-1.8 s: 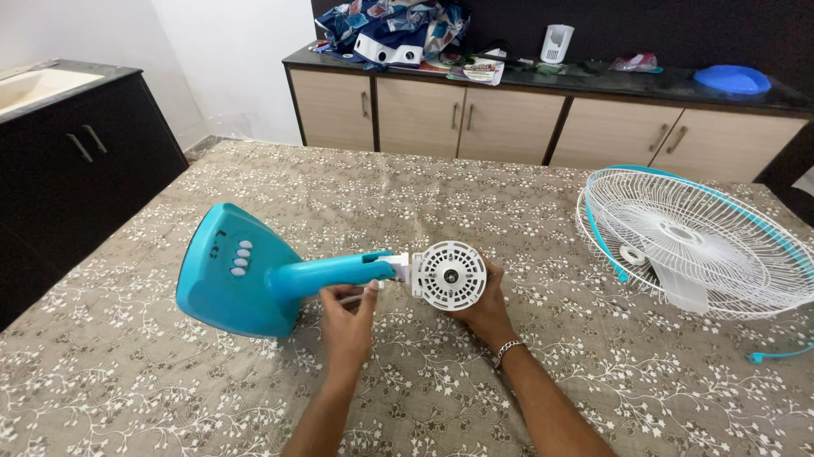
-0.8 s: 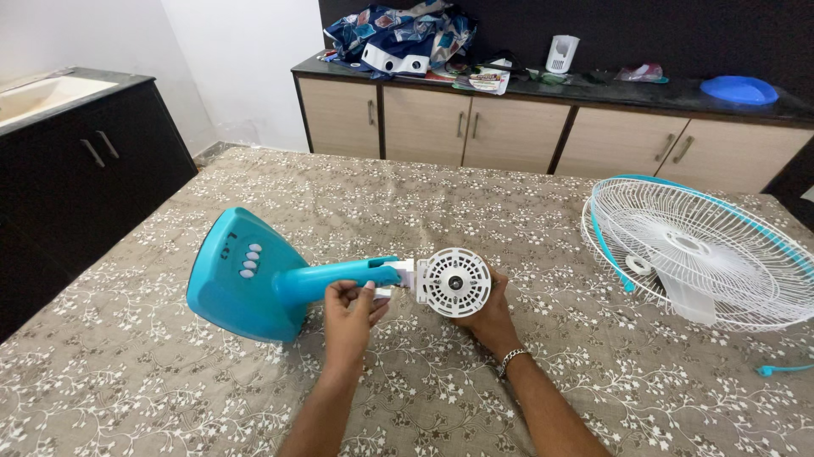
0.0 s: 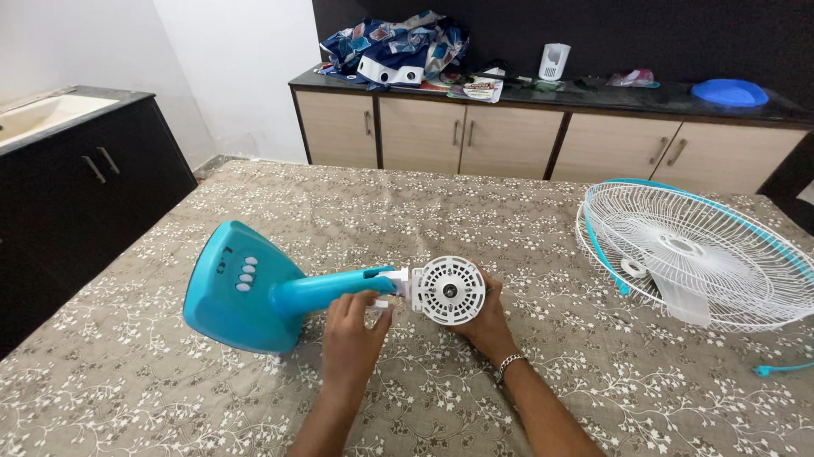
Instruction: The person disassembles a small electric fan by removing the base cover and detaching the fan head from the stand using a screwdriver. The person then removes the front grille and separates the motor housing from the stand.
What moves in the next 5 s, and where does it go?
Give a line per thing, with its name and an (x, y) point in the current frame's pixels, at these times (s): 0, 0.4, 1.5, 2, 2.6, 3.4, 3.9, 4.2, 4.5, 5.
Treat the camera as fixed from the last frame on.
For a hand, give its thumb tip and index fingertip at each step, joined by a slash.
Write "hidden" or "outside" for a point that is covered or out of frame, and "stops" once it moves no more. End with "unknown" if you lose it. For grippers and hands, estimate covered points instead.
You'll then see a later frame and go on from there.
teal fan stand with base: (273, 293) (272, 293) (273, 292) (273, 294) (269, 297) (277, 286) (278, 306) stops
white fan motor housing: (449, 291) (448, 289) (449, 290) (448, 292) (445, 292) (448, 275) (454, 272) stops
green screwdriver: hidden hidden hidden hidden hidden (482, 295) (541, 262) (436, 326) (408, 319) (407, 317)
small white plastic knob: (380, 305) hidden hidden hidden (535, 349) (575, 349) stops
left hand: (385, 303)/(370, 291) (393, 310)/(375, 292) outside/(456, 434) (401, 448)/(399, 405) (535, 362)/(550, 345) (337, 287)/(361, 270) (357, 280)/(361, 269) (376, 280)/(364, 269) (378, 283)/(374, 274) (378, 284)/(375, 279)
right hand: (439, 322)/(476, 269) (441, 323)/(475, 269) (439, 324)/(477, 267) (438, 323)/(477, 266) (463, 304)/(468, 273) (441, 312)/(476, 274) (534, 268)/(527, 273) (439, 310)/(421, 306) (411, 301)/(391, 306) (409, 299)/(389, 303)

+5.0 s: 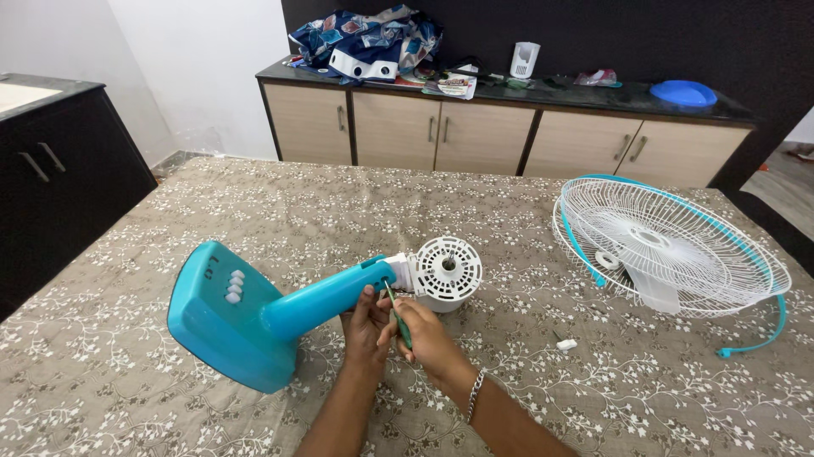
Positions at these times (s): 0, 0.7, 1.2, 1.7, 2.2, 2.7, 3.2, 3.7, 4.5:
white fan motor housing: (446, 272) (446, 270) (448, 274) (441, 273) (445, 277) (449, 281) stops
right hand: (402, 302)/(380, 306) (402, 302)/(393, 303) (398, 309)/(396, 316) (399, 318)/(388, 312) (389, 317)/(380, 330) (383, 315)/(380, 318) (382, 320)/(375, 322) (392, 322)/(387, 325) (404, 329)/(395, 332)

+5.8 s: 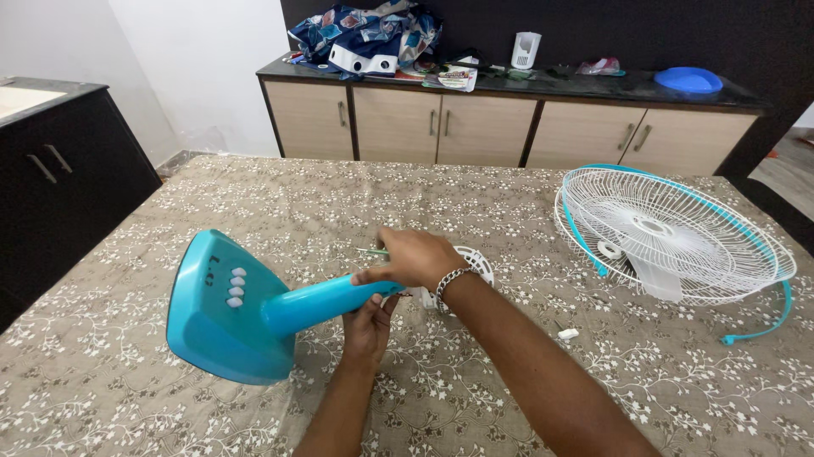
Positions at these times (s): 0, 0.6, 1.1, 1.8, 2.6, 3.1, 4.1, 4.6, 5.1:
teal fan stand with base: (265, 311) (265, 314) (261, 315) (262, 316) (259, 314) (263, 314) (269, 295) (276, 312) (270, 290)
white fan motor housing: (462, 275) (463, 280) (452, 271) (449, 269) (445, 273) (447, 273) (448, 281) (444, 287) (451, 285)
green screwdriver: (379, 251) (375, 257) (381, 291) (378, 292) (539, 306) (505, 336) stops
left hand: (377, 295)/(365, 275) (379, 295)/(365, 270) (370, 292)/(364, 277) (366, 291)/(362, 277) (365, 290)/(358, 273) (364, 291)/(360, 273) (347, 278)/(351, 271) (347, 288)/(338, 276) (344, 281)/(341, 262)
right hand: (356, 291)/(382, 241) (352, 274)/(374, 248) (380, 303)/(388, 279) (382, 302)/(388, 279) (532, 315)/(538, 310) (493, 321)/(531, 263) (445, 277)/(446, 251) (433, 284)/(433, 259) (445, 280)/(447, 256)

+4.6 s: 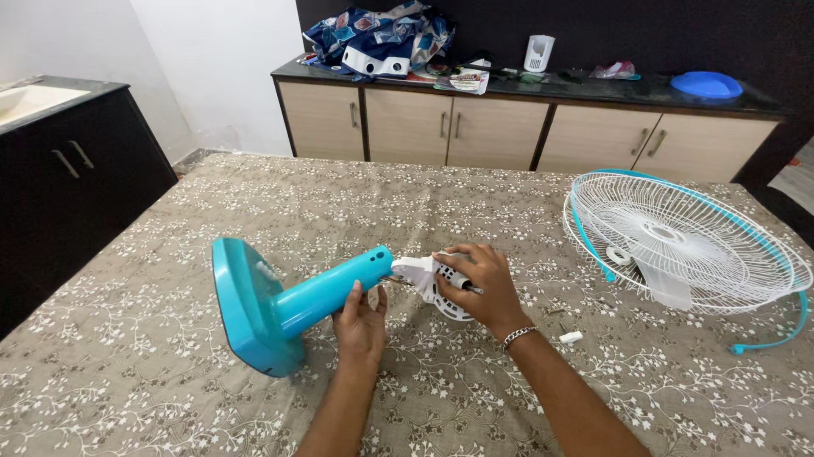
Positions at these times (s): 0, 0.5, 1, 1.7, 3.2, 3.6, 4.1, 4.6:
teal fan stand with base: (280, 308) (274, 286) (269, 295) (313, 285) stops
white fan motor housing: (446, 287) (453, 285) (439, 292) (447, 283) (445, 270) stops
left hand: (351, 286)/(343, 275) (348, 279)/(346, 261) (327, 278)/(340, 265) (407, 294)/(393, 272) (408, 279)/(403, 260) (407, 278)/(404, 263) (414, 256)/(395, 263) (400, 253)/(388, 262)
right hand: (435, 284)/(437, 260) (448, 281)/(450, 256) (435, 305)/(434, 280) (433, 285)/(427, 268) (431, 265)/(427, 246) (435, 267)/(428, 246) (436, 262)/(427, 245) (424, 258)/(424, 234)

